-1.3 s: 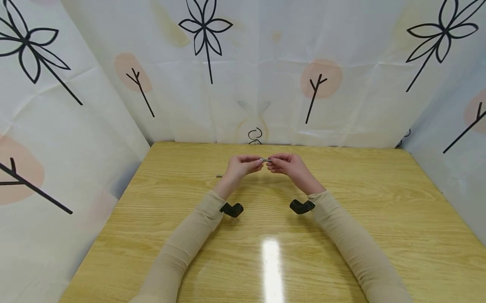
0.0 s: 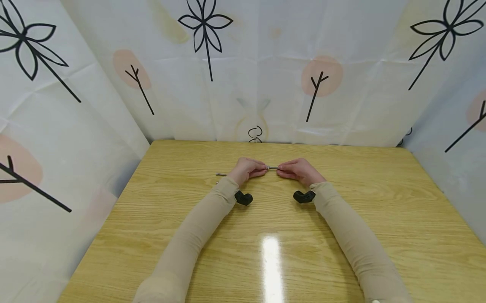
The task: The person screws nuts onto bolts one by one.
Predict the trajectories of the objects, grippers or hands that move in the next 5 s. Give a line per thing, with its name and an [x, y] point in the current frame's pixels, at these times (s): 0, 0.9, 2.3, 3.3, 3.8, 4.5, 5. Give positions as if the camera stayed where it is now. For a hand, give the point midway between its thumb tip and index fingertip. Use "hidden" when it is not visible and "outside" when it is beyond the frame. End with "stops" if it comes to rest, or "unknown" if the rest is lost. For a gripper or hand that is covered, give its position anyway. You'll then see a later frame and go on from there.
left hand: [265, 165] [262, 160] [215, 153] [214, 170] [216, 174] stops
right hand: [279, 167] [281, 166] [256, 164] [231, 174] [230, 178] stops

